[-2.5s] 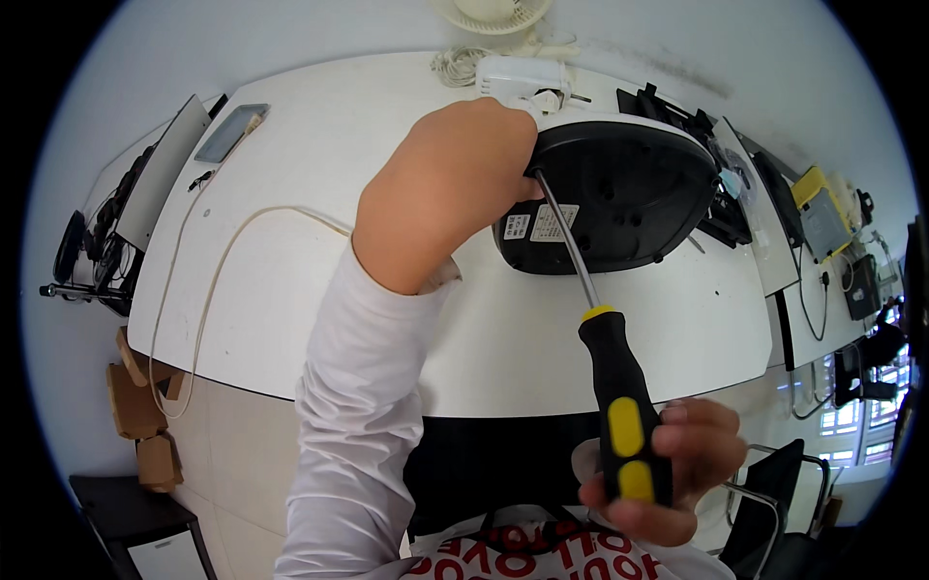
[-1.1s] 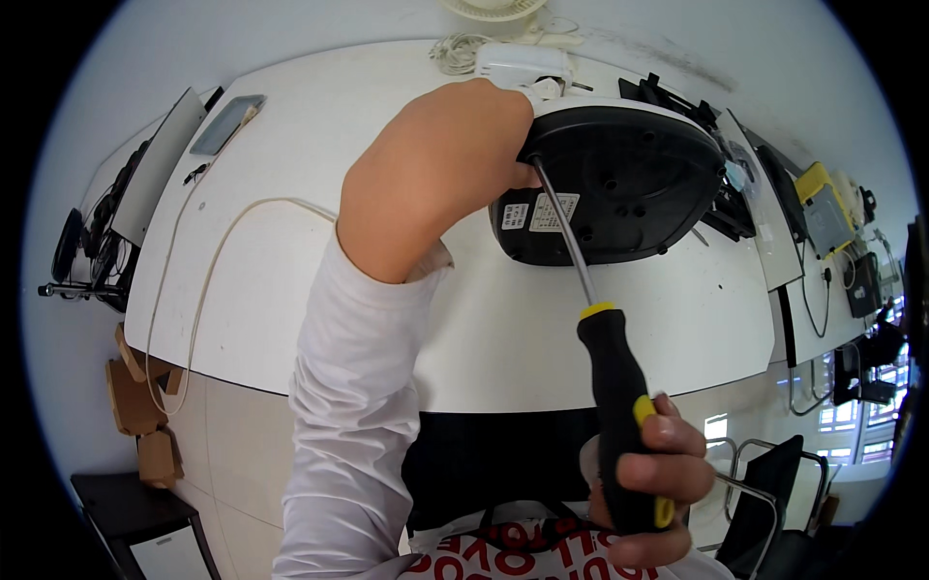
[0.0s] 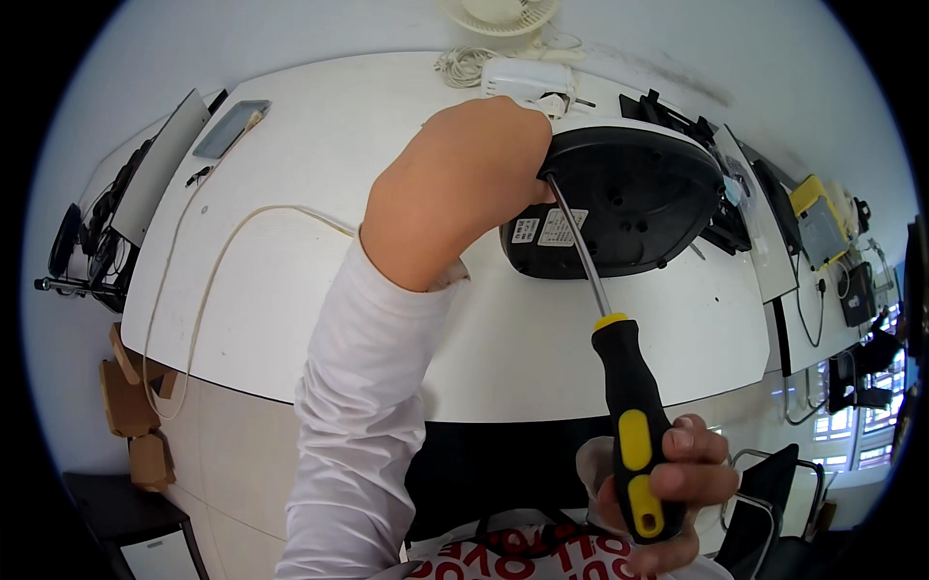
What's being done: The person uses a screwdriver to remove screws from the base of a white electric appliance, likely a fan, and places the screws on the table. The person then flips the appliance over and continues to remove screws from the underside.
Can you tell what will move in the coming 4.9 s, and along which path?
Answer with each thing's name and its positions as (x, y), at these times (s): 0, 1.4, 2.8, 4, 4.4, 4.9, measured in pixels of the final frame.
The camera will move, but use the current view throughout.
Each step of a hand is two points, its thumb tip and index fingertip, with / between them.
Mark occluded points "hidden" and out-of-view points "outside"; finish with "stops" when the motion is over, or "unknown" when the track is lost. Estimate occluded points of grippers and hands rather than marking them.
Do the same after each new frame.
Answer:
black and yellow screwdriver: (623, 355) (647, 358) (630, 364) (627, 370) (614, 368) (602, 373)
left hand: (537, 185)/(517, 152) (532, 184)/(525, 152) (534, 183)/(520, 150) (534, 192)/(526, 146) (511, 202)/(500, 152) (524, 195)/(510, 146)
right hand: (585, 494)/(613, 550) (618, 467)/(708, 496) (576, 488)/(638, 506) (586, 483)/(662, 503) (583, 495)/(618, 504) (537, 485)/(594, 534)

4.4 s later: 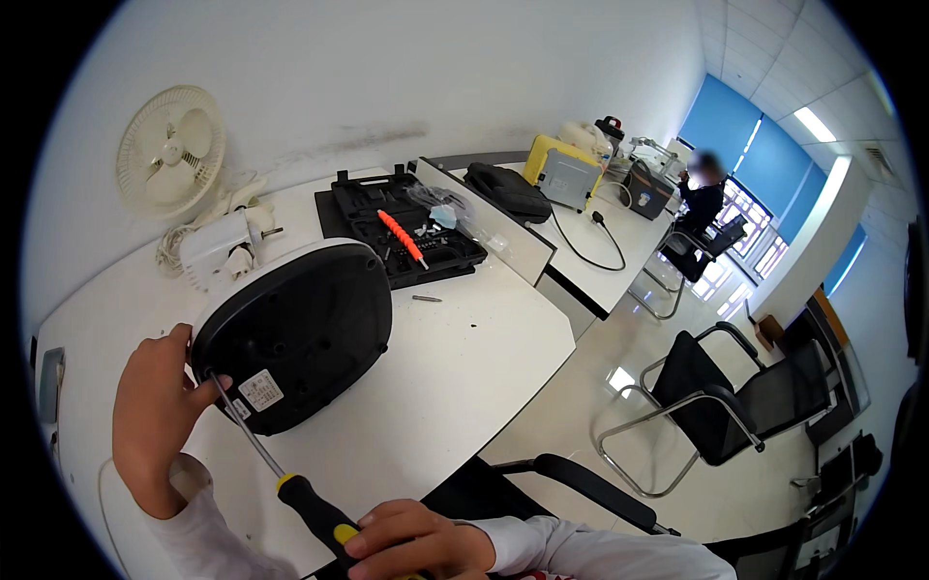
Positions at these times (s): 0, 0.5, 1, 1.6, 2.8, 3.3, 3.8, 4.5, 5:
black and yellow screwdriver: (309, 505) (318, 506) (325, 501) (329, 498) (323, 510) (314, 505) (336, 508) (336, 515) (350, 524)
left hand: (213, 390)/(185, 354) (216, 381)/(187, 346) (219, 374)/(187, 358) (215, 369)/(189, 346) (216, 374)/(185, 341) stops

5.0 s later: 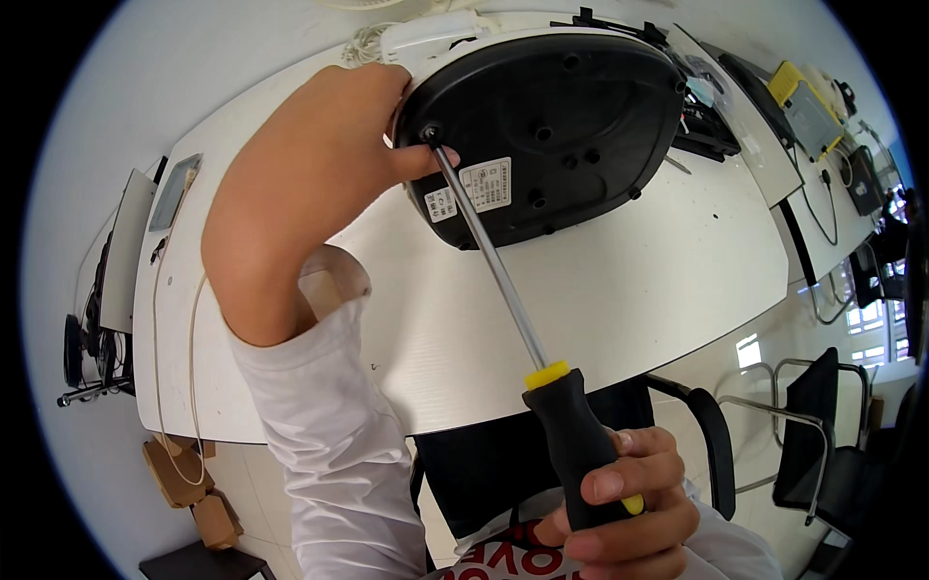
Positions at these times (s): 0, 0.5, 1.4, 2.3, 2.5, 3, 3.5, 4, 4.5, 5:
black and yellow screwdriver: (563, 409) (590, 433) (603, 455) (582, 427) (576, 430) (743, 353) (739, 303) (724, 294) (741, 289) (744, 286)
small metal screw: (433, 135) (444, 135) (415, 130) (335, 179) (327, 185) stops
left hand: (439, 160)/(401, 114) (438, 160)/(396, 118) (366, 141)/(391, 120) (320, 201)/(318, 198) (318, 196)/(314, 191) (261, 147)/(247, 138) (426, 145)/(406, 64) (441, 142)/(418, 81) (444, 142)/(423, 77) (435, 150)/(414, 83)
right hand: (553, 543)/(587, 562) (544, 549)/(600, 579) (544, 562)/outside (571, 517)/(608, 566) (545, 536)/(607, 561) (728, 486)/(770, 485) (756, 441)/(783, 419) (712, 429)/(772, 433) (741, 425)/(798, 427) (762, 446)/(810, 413)

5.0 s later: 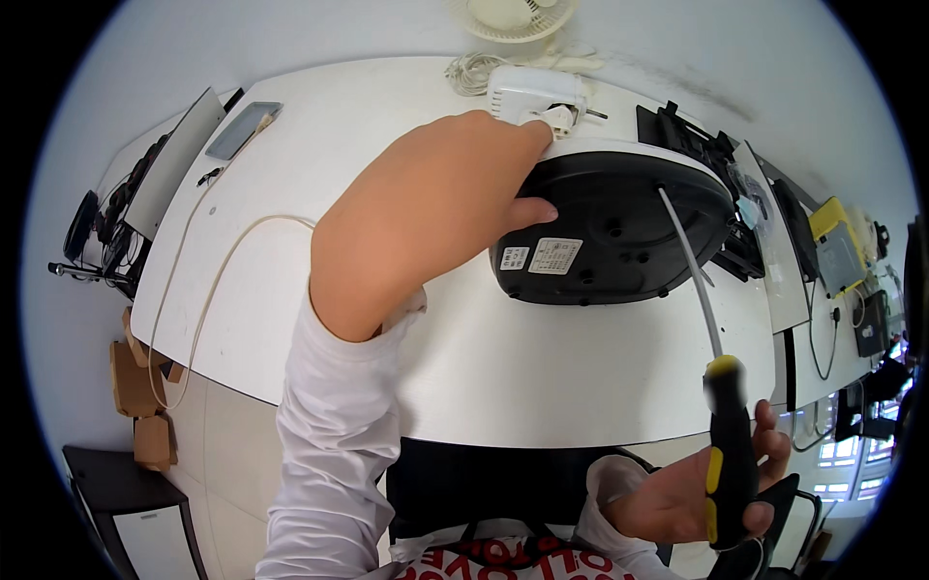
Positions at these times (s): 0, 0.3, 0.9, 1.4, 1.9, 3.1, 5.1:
left hand: (530, 210)/(532, 145) (529, 210)/(533, 143) (531, 226)/(603, 140) (593, 219)/(657, 168) (590, 209)/(650, 164) (593, 227)/(670, 183) unknown
right hand: (708, 517)/(750, 499) (699, 525)/(748, 503) (655, 514)/(721, 503) (672, 505)/(734, 493) (666, 486)/(750, 508) (665, 489)/(726, 517) unknown

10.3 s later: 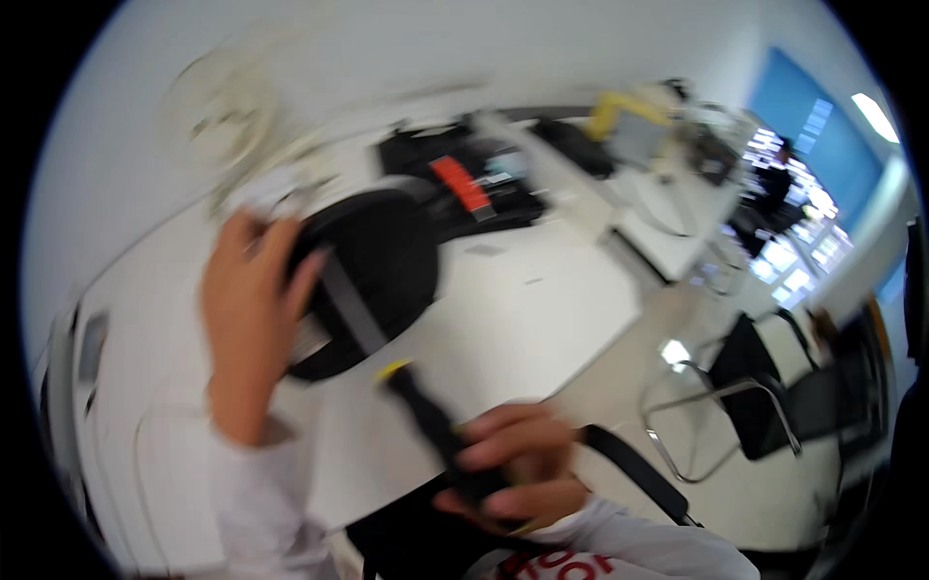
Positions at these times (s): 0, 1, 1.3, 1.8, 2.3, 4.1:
black and yellow screwdriver: (411, 394) (411, 394) (410, 393) (425, 383) (438, 376) (477, 382)
left hand: (312, 256)/(297, 218) (292, 262)/(285, 219) (291, 261)/(285, 219) (293, 259)/(287, 219) (313, 252)/(302, 224) unknown
right hand: (438, 505)/(486, 500) (425, 488)/(485, 489) (419, 491)/(498, 485) (434, 470)/(524, 472) (435, 475)/(557, 470) (480, 494)/(557, 480)

